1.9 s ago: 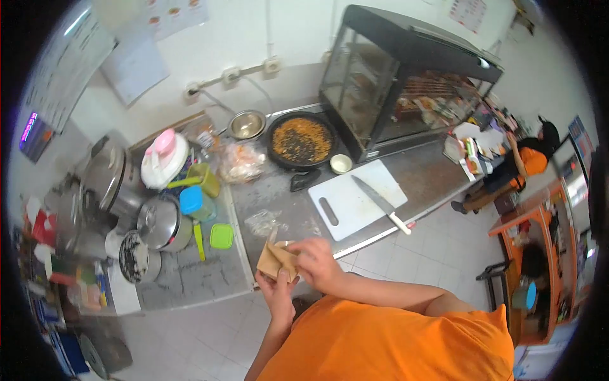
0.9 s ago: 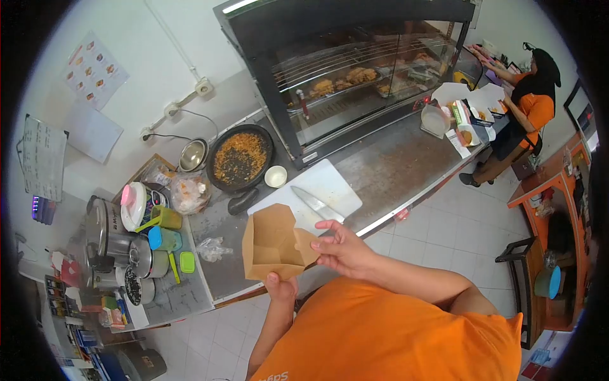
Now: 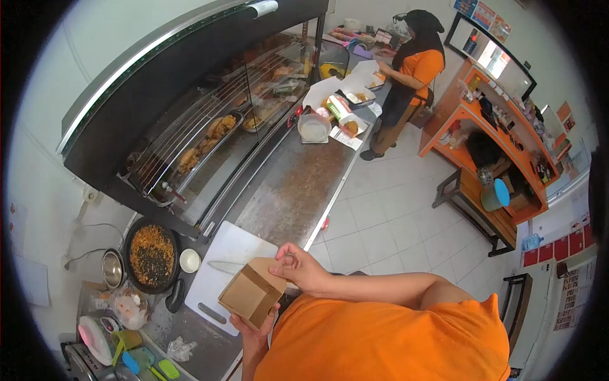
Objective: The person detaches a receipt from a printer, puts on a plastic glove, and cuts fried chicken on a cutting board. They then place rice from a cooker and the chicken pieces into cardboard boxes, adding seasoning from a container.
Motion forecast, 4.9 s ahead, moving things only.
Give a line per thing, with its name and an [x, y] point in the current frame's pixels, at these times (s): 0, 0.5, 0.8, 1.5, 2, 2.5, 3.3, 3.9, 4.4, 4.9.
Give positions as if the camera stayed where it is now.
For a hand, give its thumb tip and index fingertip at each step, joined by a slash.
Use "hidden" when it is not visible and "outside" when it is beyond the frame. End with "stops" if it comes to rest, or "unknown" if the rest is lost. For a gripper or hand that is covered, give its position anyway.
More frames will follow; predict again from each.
brown cardboard takeaway box: [251, 294] [271, 260] [293, 241] [292, 199] [299, 179] stops
clear plastic glove: [181, 349] [181, 349] [181, 349] [181, 349] [178, 348] [181, 334] [220, 255] [230, 259] [236, 269] [249, 261]
left hand: [231, 312]/[243, 283] [265, 260]/[270, 242] [275, 238]/[283, 224] [257, 241]/[269, 235] [175, 349]/[170, 351] [173, 333]/[175, 335] [218, 270]/[220, 254] [206, 260]/[221, 244] [228, 254]/[237, 245] [228, 256]/[247, 225]
right hand: [271, 269]/[274, 259] [287, 237]/[285, 235] [315, 186]/[306, 177] [306, 182]/[308, 184] [310, 165]/[312, 155] [285, 223]/[282, 213] [235, 262]/[231, 255] [251, 269]/[250, 267] [261, 258]/[262, 255] [276, 271]/[273, 271]

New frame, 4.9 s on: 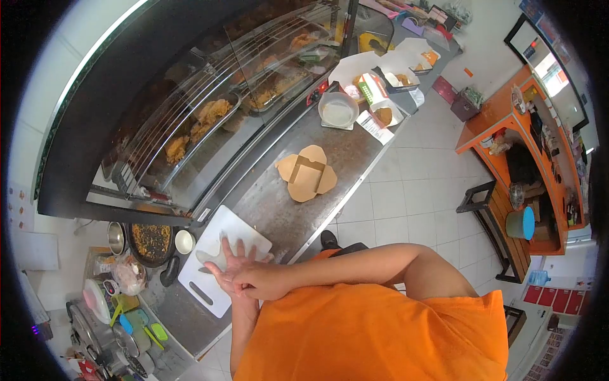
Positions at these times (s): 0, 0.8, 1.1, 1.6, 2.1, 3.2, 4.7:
white-handled kitchen knife: [246, 270] [246, 270] [246, 270] [246, 270] [246, 270] [246, 270] [236, 250]
sliding glass door with red handle: [181, 138] [181, 138] [206, 134] [260, 81] stops
left hand: [205, 266]/[227, 239] [156, 212]/[151, 203] [174, 178]/[172, 173] [158, 82]/[146, 86] [146, 76]/[139, 80] [105, 106]/[109, 100] [197, 274]/[199, 276]
right hand: [247, 296]/[245, 294] [280, 250]/[270, 232] [325, 229]/[320, 213] [345, 220]/[343, 214] [375, 206]/[373, 202] [358, 209]/[354, 204] [258, 268]/[257, 260]

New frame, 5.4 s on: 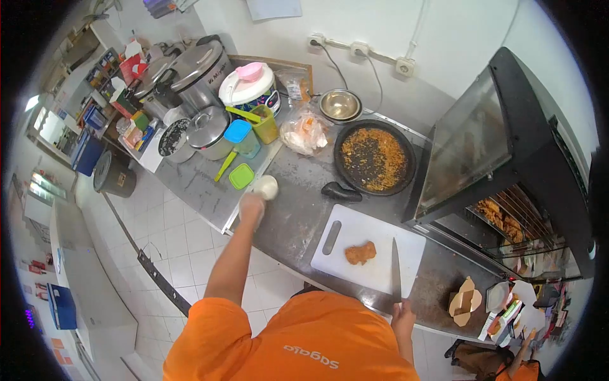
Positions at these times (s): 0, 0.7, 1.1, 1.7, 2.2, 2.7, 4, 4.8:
white-handled kitchen knife: [396, 276] [381, 250] [378, 250] [383, 253] [375, 256] [371, 243] [378, 269] [382, 261]
fried chicken piece: [361, 252] [370, 262] [371, 260] [372, 257] [376, 254] [380, 252] [378, 263] [377, 259]
small white bowl: [266, 188] [262, 150] stops
left hand: [260, 197]/[258, 199] [357, 265]/[364, 256] [358, 262]/[363, 256] [359, 261]/[365, 254] [362, 261]/[367, 252] [363, 261]/[365, 256] [380, 275]/[384, 243] [375, 275]/[377, 241]
right hand: [397, 306]/[402, 301] [387, 279]/[392, 278] [384, 280]/[388, 280] [391, 280]/[393, 279] [380, 287]/[383, 284] [374, 272]/[379, 272] [383, 303]/[389, 304] [381, 292]/[386, 294]

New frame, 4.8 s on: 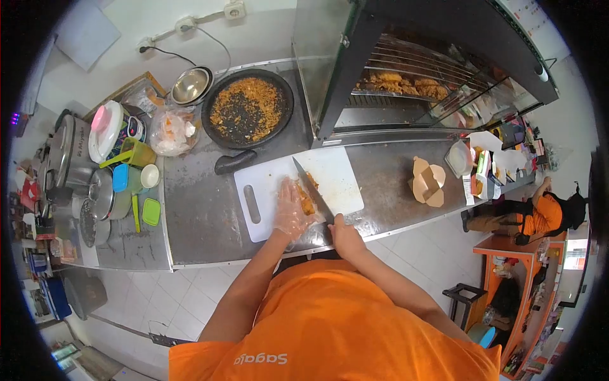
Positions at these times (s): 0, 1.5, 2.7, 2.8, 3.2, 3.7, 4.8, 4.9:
white-handled kitchen knife: [317, 195] [354, 185] stops
fried chicken piece: [306, 198] [308, 174] [427, 183] stops
left hand: [314, 215]/[292, 183] [325, 184]/[320, 176] [425, 174]/[423, 164] [363, 165]/[348, 154] [327, 185]/[317, 177] [444, 182]/[449, 171] [152, 201]/[149, 201] [151, 205]/[149, 206]
right hand: [330, 227]/[338, 225] [392, 216]/[401, 210] [459, 222]/[459, 223] [461, 222]/[460, 224] [456, 218]/[455, 220] [448, 199]/[450, 198] [153, 170]/[161, 166] [140, 156]/[146, 151]

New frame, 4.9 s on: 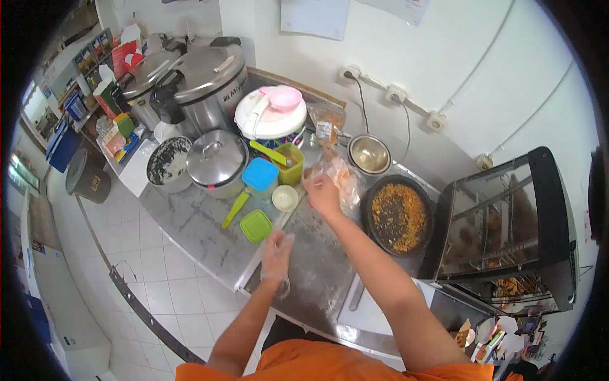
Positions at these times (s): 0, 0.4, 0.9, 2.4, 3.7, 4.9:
green seasoning container: [288, 164] [297, 161] [330, 270] [453, 337] [457, 340] [458, 346]
green-handled seasoning utensil: [269, 152] [279, 152] [318, 279] [473, 355] [488, 363] [476, 362]
left hand: [291, 240]/[280, 233] [283, 258]/[271, 243] [342, 290]/[337, 259] [456, 352]/[474, 336] [460, 356]/[473, 338] [460, 362]/[474, 344]
right hand: [307, 183]/[313, 183] [313, 160]/[312, 160] [349, 281]/[350, 277] [477, 355]/[473, 353] [483, 364]/[484, 363] [472, 365]/[478, 361]

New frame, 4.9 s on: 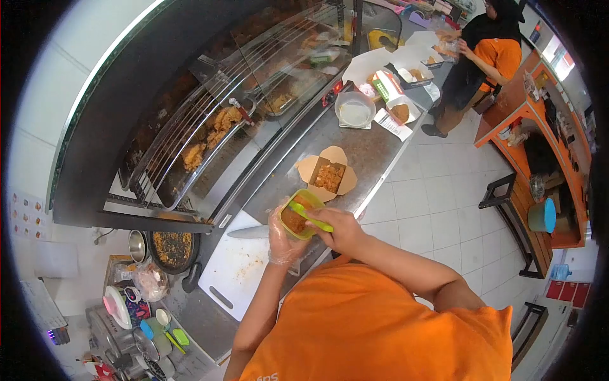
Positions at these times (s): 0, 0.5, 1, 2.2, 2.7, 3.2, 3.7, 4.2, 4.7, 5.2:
brown cardboard takeaway box: [327, 174] [327, 174] [327, 174] [333, 164] [324, 203] [324, 213] [338, 198] [391, 138] [416, 92] [409, 88]
fried chicken piece: [328, 176] [328, 176] [328, 176] [326, 170] [316, 211] [315, 219] [331, 201] [393, 135] [419, 90] [411, 87]
green seasoning container: [301, 214] [293, 216] [288, 218] [153, 326] [120, 318] [138, 310] [138, 309] [143, 301] [150, 288] [164, 265]
green-handled seasoning utensil: [312, 217] [329, 199] [370, 168] [167, 303] [119, 302] [130, 299] [131, 300] hidden hidden hidden
left hand: [316, 228]/[288, 204] [316, 228]/[284, 205] [305, 230]/[275, 210] [181, 309]/[169, 323] [129, 304]/[125, 320] [137, 299]/[135, 304] [155, 293]/[152, 298] [191, 285]/[184, 291] [253, 250]/[242, 254] [265, 243]/[252, 249]
right hand: [312, 228]/[308, 216] [340, 189]/[336, 191] [377, 164]/[376, 164] [334, 181]/[333, 178] [330, 217]/[332, 210] [331, 225]/[329, 225] [346, 208]/[346, 211] [405, 145]/[404, 155] [426, 96]/[423, 105] [421, 95]/[417, 98]

